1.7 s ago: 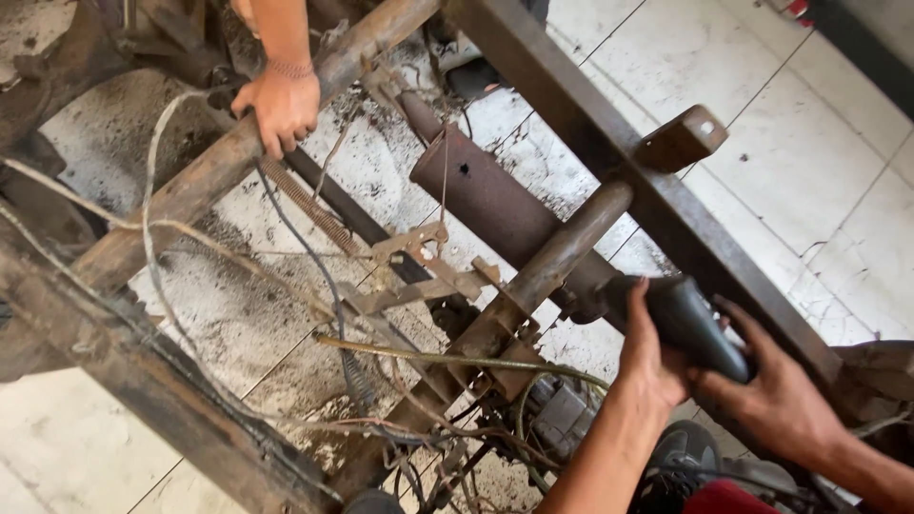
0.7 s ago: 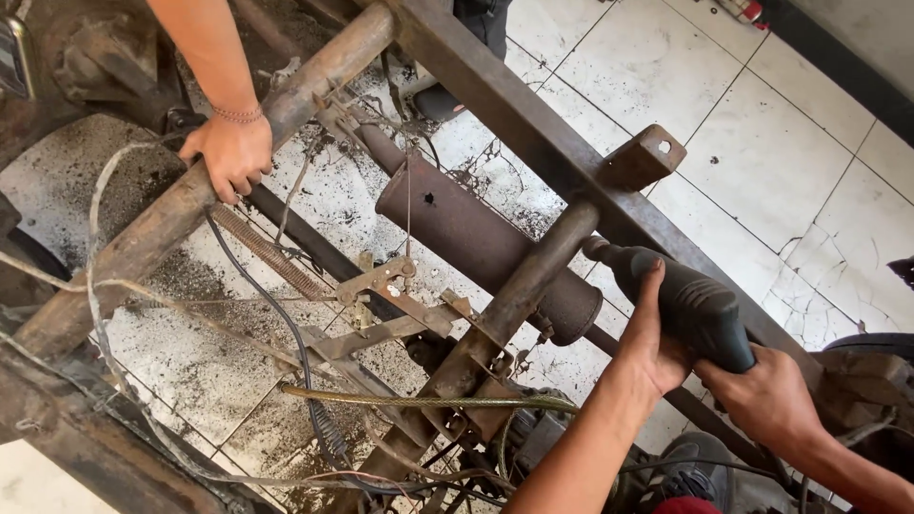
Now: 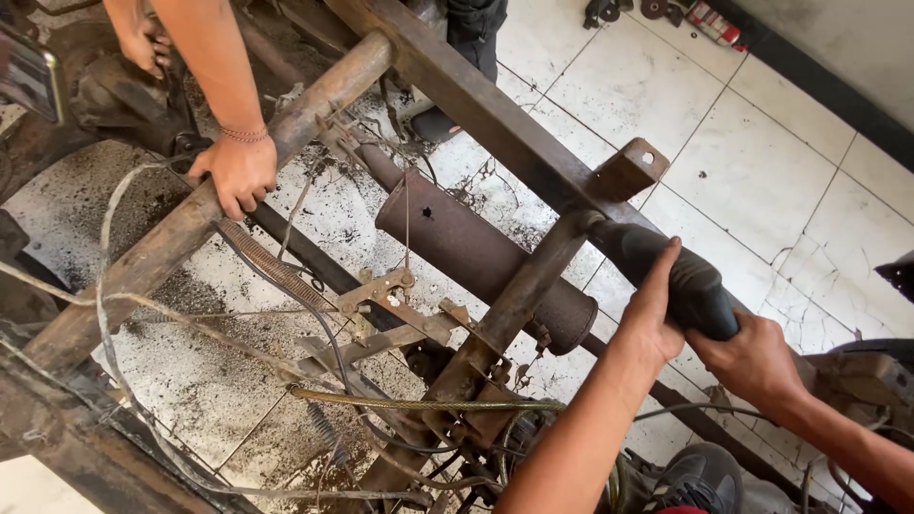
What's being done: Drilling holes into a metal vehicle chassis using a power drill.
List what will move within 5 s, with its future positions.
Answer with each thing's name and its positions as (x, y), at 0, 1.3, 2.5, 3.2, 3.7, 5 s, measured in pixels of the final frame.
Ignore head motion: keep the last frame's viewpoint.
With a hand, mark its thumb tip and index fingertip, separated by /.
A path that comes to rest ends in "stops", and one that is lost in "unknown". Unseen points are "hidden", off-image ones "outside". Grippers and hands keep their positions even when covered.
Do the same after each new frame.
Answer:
dark corded power drill: (674, 277) (646, 255) (628, 256) (616, 283) (634, 276) (767, 352)
left hand: (671, 242)/(687, 260) (638, 228)/(662, 239) (617, 226)/(637, 241) (600, 259)/(618, 269) (624, 254)/(644, 267) (769, 332)/(763, 389)
right hand: (695, 340)/(705, 338) (669, 317)/(679, 312) (653, 314)/(665, 316) (646, 345)/(657, 336) (662, 340)/(672, 331) (776, 426)/(784, 436)

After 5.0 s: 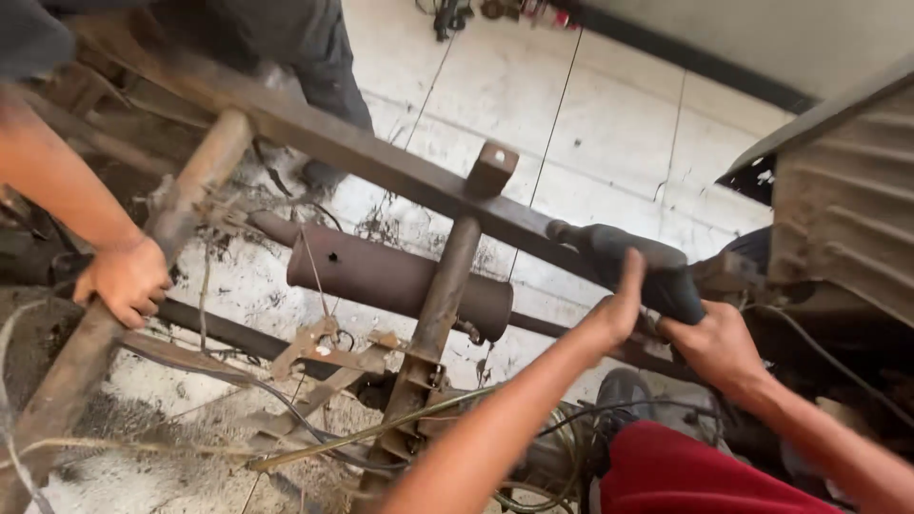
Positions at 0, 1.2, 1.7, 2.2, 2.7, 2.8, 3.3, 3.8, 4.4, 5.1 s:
dark corded power drill: (640, 266) (717, 332) (721, 333) (669, 341) (664, 330) (663, 333) (658, 330) (636, 319) (641, 321) (616, 307)
left hand: (632, 250)/(650, 296) (729, 312)/(733, 344) (737, 308)/(729, 350) (669, 314)/(680, 340) (670, 311)/(671, 340) (670, 311)/(671, 340) (664, 309)/(660, 340) (637, 294)/(639, 322) (646, 298)/(645, 325) (620, 286)/(617, 313)
right hand: (663, 323)/(673, 329) (695, 381)/(695, 390) (703, 382)/(701, 396) (665, 381)/(668, 398) (664, 378)/(661, 396) (662, 381)/(661, 399) (658, 376)/(657, 392) (636, 363)/(636, 378) (641, 366)/(642, 382) (622, 351)/(622, 366)

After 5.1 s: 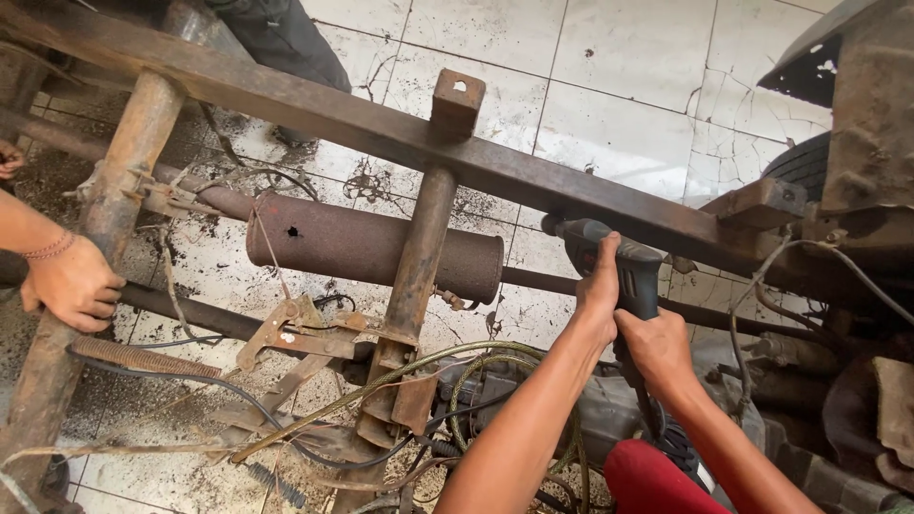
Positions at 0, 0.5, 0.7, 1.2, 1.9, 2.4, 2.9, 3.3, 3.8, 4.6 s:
dark corded power drill: (615, 260) (593, 245) (580, 240) (553, 233) (535, 222) (534, 223) (525, 219) (525, 217) (516, 215) (513, 216)
left hand: (617, 236)/(621, 264) (591, 223)/(604, 250) (571, 212)/(591, 240) (539, 207)/(565, 225) (521, 196)/(549, 212) (521, 200)/(547, 214) (511, 191)/(539, 205) (509, 188)/(538, 202) (497, 187)/(532, 202) (494, 190)/(531, 206)
right hand: (620, 312)/(622, 328) (601, 301)/(605, 317) (591, 296)/(595, 313) (561, 288)/(570, 305) (544, 279)/(555, 293) (544, 281)/(555, 297) (534, 273)/(543, 289) (533, 271)/(540, 283) (529, 271)/(540, 283) (525, 275)/(534, 287)

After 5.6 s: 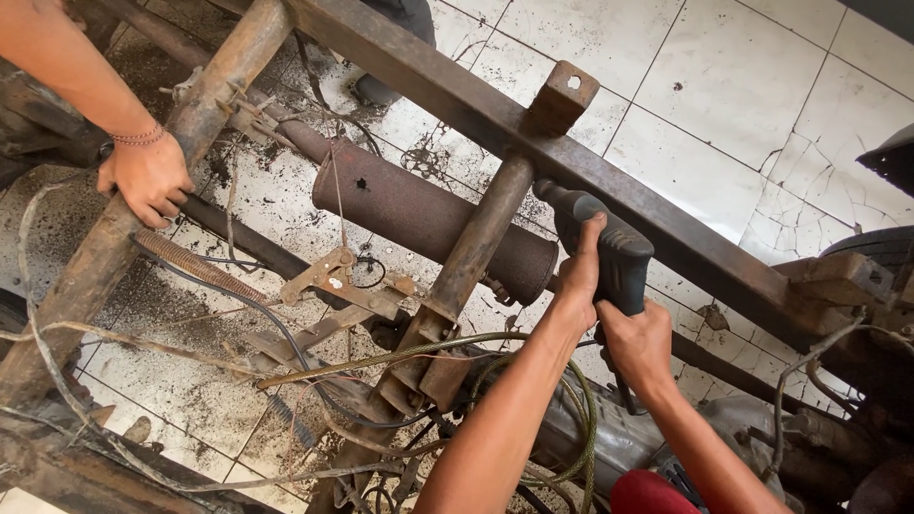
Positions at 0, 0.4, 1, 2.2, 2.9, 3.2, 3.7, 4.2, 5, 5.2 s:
dark corded power drill: (606, 243) (604, 242) (558, 262) (583, 287) (554, 269) (558, 275) (551, 273) (544, 289) (594, 260) (604, 261)
left hand: (600, 219)/(610, 244) (599, 226)/(608, 249) (546, 241)/(579, 273) (582, 255)/(587, 278) (531, 242)/(538, 261) (538, 252)/(540, 254) (524, 255)/(527, 268) (519, 229)/(512, 214) (630, 380)/(629, 387) (638, 495)/(618, 493)
right hand: (603, 304)/(606, 319) (600, 306)/(603, 321) (541, 319)/(546, 323) (595, 375)/(604, 349) (585, 347)/(603, 326) (588, 347)/(609, 336) (580, 348)/(598, 339) (587, 356)/(608, 352) (616, 347)/(639, 314) (614, 341)/(644, 314)

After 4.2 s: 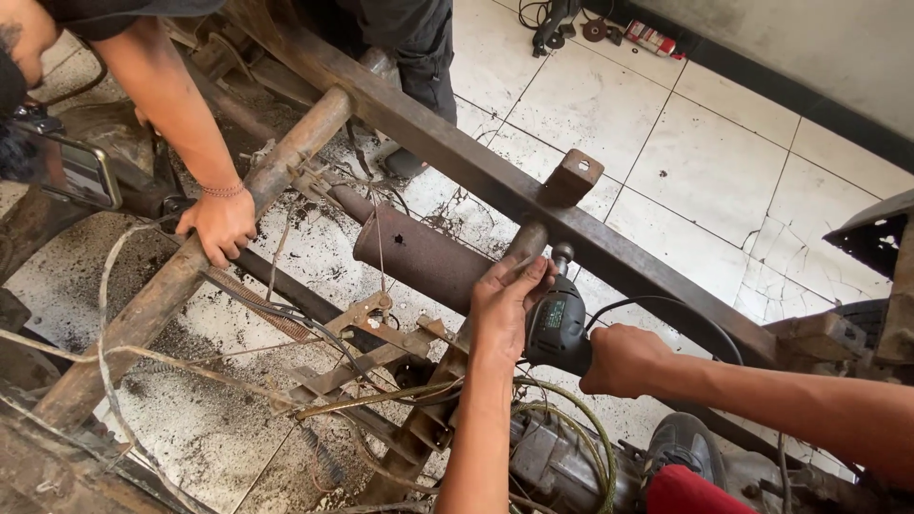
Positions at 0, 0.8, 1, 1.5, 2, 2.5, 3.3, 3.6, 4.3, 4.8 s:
dark corded power drill: (557, 320) (601, 295) (609, 297) (577, 337) (566, 322) (560, 317) (557, 315) (559, 312) (555, 310) (546, 289)
left hand: (539, 265)/(532, 253) (633, 410)/(631, 421) outside (549, 459)/(541, 449) (537, 296)/(526, 302) (544, 295)/(542, 313) (535, 293)/(559, 311) (537, 293)/(561, 314) (533, 296)/(558, 315) (521, 282)/(551, 301)
right hand: (595, 383)/(612, 382) (622, 369)/(639, 345) (620, 364)/(644, 346) (604, 409)/(621, 390) (605, 395)/(623, 380) (595, 385)/(605, 375) (578, 384)/(592, 369) (577, 383)/(590, 363) (585, 375)/(589, 363) (586, 359)/(582, 344)

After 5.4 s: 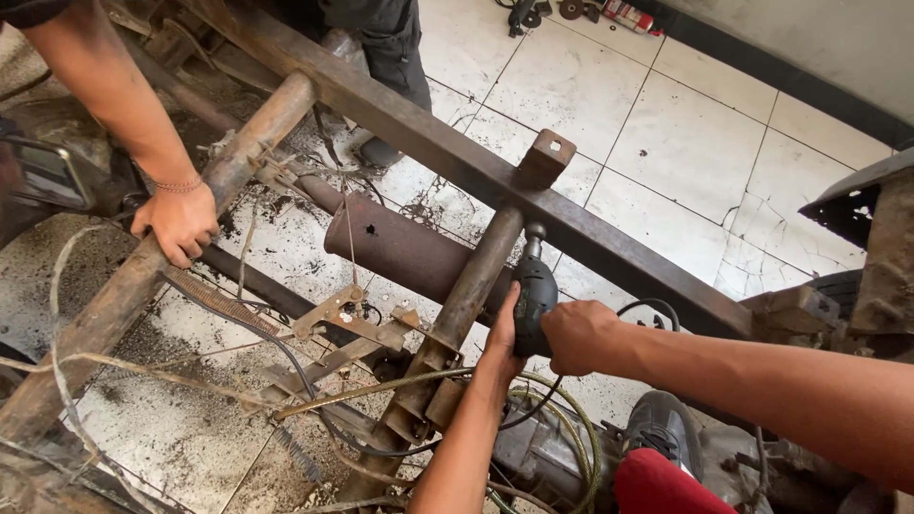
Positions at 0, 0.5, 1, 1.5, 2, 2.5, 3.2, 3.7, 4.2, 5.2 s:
dark corded power drill: (533, 300) (529, 302) (530, 303) (528, 304) (532, 309) (534, 312) (545, 317) (552, 324) (560, 328) (664, 395)
left hand: (511, 287)/(542, 306) (509, 283)/(536, 301) (508, 285)/(530, 299) (507, 285)/(532, 298) (511, 287)/(530, 297) (516, 285)/(534, 298) (528, 289)/(537, 309) (538, 295)/(540, 315) (544, 300)/(550, 320) (671, 365)/(673, 390)
right hand: (568, 362)/(574, 350) (559, 360)/(570, 348) (564, 357)/(570, 344) (563, 358)/(573, 343) (562, 367)/(578, 353) (563, 372)/(582, 356) (572, 382)/(595, 368) (576, 390)/(600, 376) (580, 396)/(606, 379) (677, 475)/(690, 441)

